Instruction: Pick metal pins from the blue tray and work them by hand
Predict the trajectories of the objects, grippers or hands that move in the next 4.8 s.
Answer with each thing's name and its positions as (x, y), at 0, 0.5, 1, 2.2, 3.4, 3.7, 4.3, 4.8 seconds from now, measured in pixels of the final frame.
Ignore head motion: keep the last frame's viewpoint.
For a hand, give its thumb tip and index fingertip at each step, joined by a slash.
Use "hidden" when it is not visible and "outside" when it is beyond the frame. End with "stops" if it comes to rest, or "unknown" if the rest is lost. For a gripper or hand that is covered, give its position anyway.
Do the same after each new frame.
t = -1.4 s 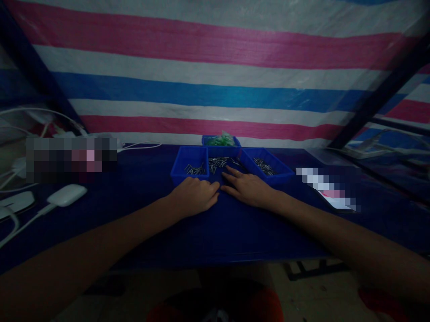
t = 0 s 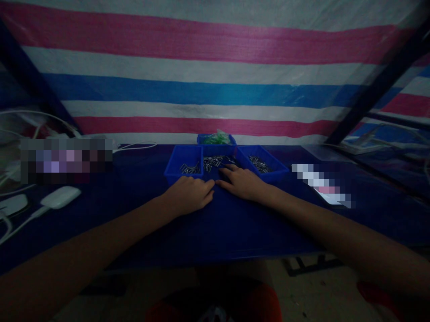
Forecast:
left hand: (212, 192)/(208, 189) (212, 192)/(207, 190) (211, 192)/(207, 190) (216, 196)/(210, 194) (213, 196)/(210, 196) (216, 193)/(213, 192) (221, 198)/(220, 195) (219, 197)/(214, 195)
right hand: (217, 182)/(218, 171) (221, 182)/(223, 176) (219, 186)/(216, 171) (226, 196)/(216, 195) (228, 194)/(226, 192) (227, 193)/(228, 193) (226, 196)/(229, 197) (232, 191)/(223, 189)

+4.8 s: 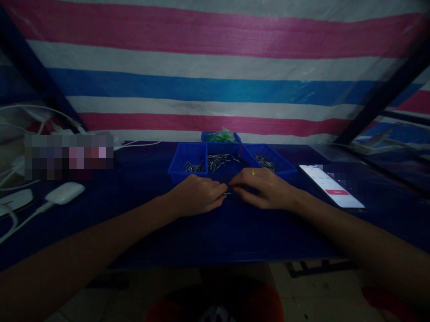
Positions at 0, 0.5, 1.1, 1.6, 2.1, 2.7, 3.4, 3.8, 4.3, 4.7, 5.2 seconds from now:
right hand: (239, 191)/(229, 188) (241, 194)/(236, 192) (233, 194)/(230, 193) (235, 192)/(234, 192) (235, 192)/(235, 193) (235, 191)/(235, 191) (237, 190)/(236, 189) (233, 193)/(232, 193) (232, 198)/(234, 195) (233, 188)/(236, 191) (233, 191)/(236, 194)

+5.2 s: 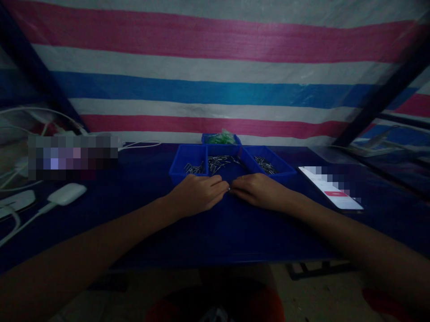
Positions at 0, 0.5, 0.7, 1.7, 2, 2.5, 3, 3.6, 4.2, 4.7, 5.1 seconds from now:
left hand: (223, 193)/(223, 190) (221, 190)/(214, 191) (221, 190)/(215, 190) (226, 191)/(229, 186) (226, 195)/(227, 192) (224, 194)/(217, 193) (222, 192)/(215, 191) (219, 192)/(215, 192) (218, 190)/(215, 188) stops
right hand: (233, 193)/(236, 196) (235, 185)/(231, 184) (234, 184)/(231, 184) (232, 191)/(235, 195) (231, 194)/(234, 196) (231, 196)/(233, 197) (233, 189)/(236, 191) stops

